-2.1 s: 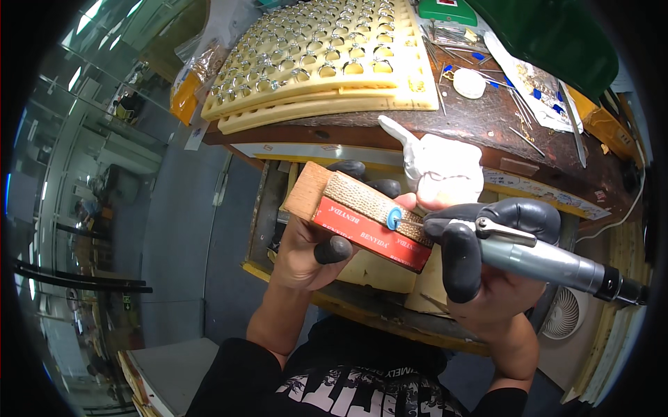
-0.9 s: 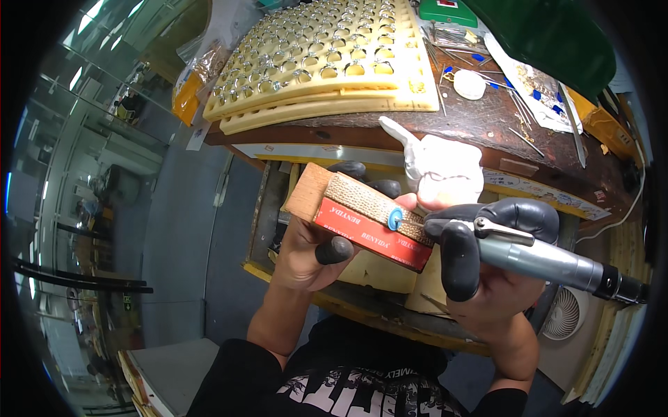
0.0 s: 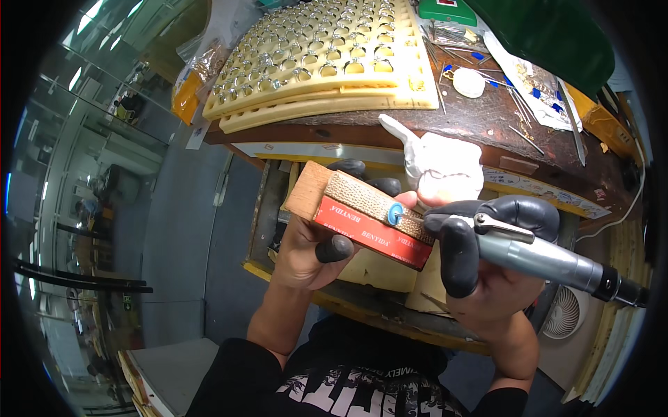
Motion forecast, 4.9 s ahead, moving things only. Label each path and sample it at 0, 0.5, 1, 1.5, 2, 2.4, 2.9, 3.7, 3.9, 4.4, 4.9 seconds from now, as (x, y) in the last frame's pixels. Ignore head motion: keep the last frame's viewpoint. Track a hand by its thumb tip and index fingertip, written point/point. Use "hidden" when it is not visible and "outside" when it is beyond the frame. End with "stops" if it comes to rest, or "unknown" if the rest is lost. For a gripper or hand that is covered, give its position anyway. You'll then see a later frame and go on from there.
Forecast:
right hand: (435, 236)/(439, 214) (435, 236)/(438, 214) (454, 225)/(441, 222) (443, 231)/(439, 224) (448, 229)/(438, 225) (448, 231)/(438, 228) (449, 230)/(435, 226) (450, 229)/(436, 226) (458, 228)/(446, 224) (429, 253)/(437, 234) (429, 251)/(436, 231)

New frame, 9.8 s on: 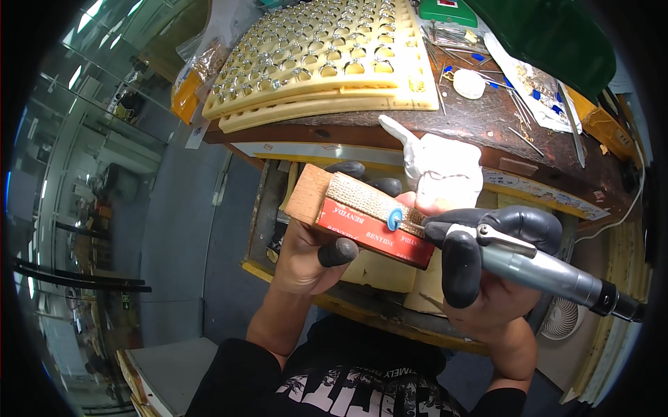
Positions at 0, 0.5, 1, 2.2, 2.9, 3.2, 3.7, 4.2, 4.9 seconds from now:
right hand: (427, 257)/(433, 237) (430, 249)/(435, 235) (443, 247)/(446, 227) (427, 249)/(434, 235) (422, 252)/(425, 239) (423, 249)/(428, 239) (423, 246)/(427, 240) (424, 248)/(430, 240) (426, 248)/(433, 240)

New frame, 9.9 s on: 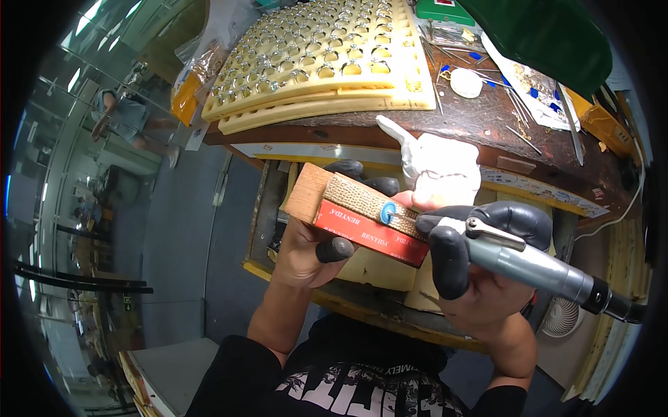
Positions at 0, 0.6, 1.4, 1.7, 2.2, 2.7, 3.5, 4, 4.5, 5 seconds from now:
wooden dressing block with red tape and gold abrasive strip: (356, 215) (356, 214) (354, 214) (354, 214) (357, 213) (359, 214) (359, 214) (358, 214) (358, 213) (364, 198)
silver rotary handpiece with blue polishing wheel: (521, 263) (520, 264) (518, 265) (522, 265) (527, 270) (529, 270) (528, 269) (526, 270) (526, 265) (541, 255)
left hand: (349, 246)/(352, 165) (347, 246)/(351, 163) (343, 237)/(350, 163) (346, 239)/(349, 165) (349, 244)/(351, 162) (358, 246)/(353, 168) (356, 245)/(349, 167) (353, 244)/(350, 165) (350, 243)/(350, 166) (332, 207)/(370, 160)
right hand: (423, 239)/(428, 228) (425, 239)/(428, 230) (421, 245)/(425, 232) (418, 247)/(420, 234) (429, 248)/(433, 234) (430, 249)/(438, 233) (427, 247)/(435, 237) (421, 245)/(432, 236) (431, 246)/(434, 230) (457, 235)/(452, 233)

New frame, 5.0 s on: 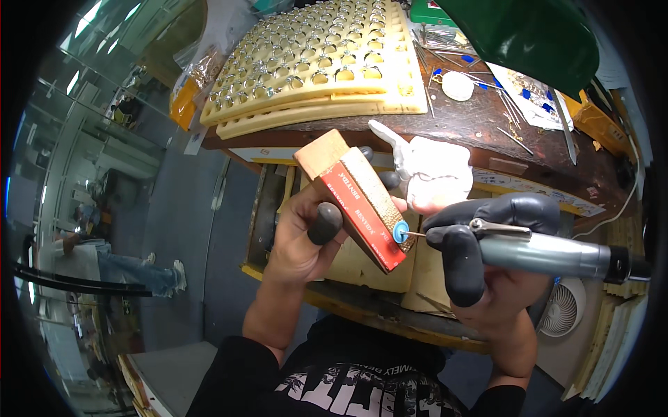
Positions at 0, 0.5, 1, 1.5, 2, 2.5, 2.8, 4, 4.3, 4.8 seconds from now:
wooden dressing block with red tape and gold abrasive strip: (357, 200) (368, 193) stops
left hand: (324, 209)/(363, 163) (345, 202)/(370, 165) (351, 201)/(371, 168) (353, 201)/(375, 170) (351, 202)/(373, 167) (357, 207)/(374, 166) (356, 206)/(372, 169) (319, 187)/(367, 159) (322, 191)/(366, 161) (333, 212)/(369, 156)
right hand: (447, 235)/(443, 233) (440, 230)/(433, 231) (440, 228)/(436, 227) (437, 229)/(435, 227) (436, 231)/(437, 227) (435, 231)/(440, 229) (434, 232)/(444, 226) (433, 231)/(436, 234) (436, 231)/(426, 234) (435, 229)/(422, 235)

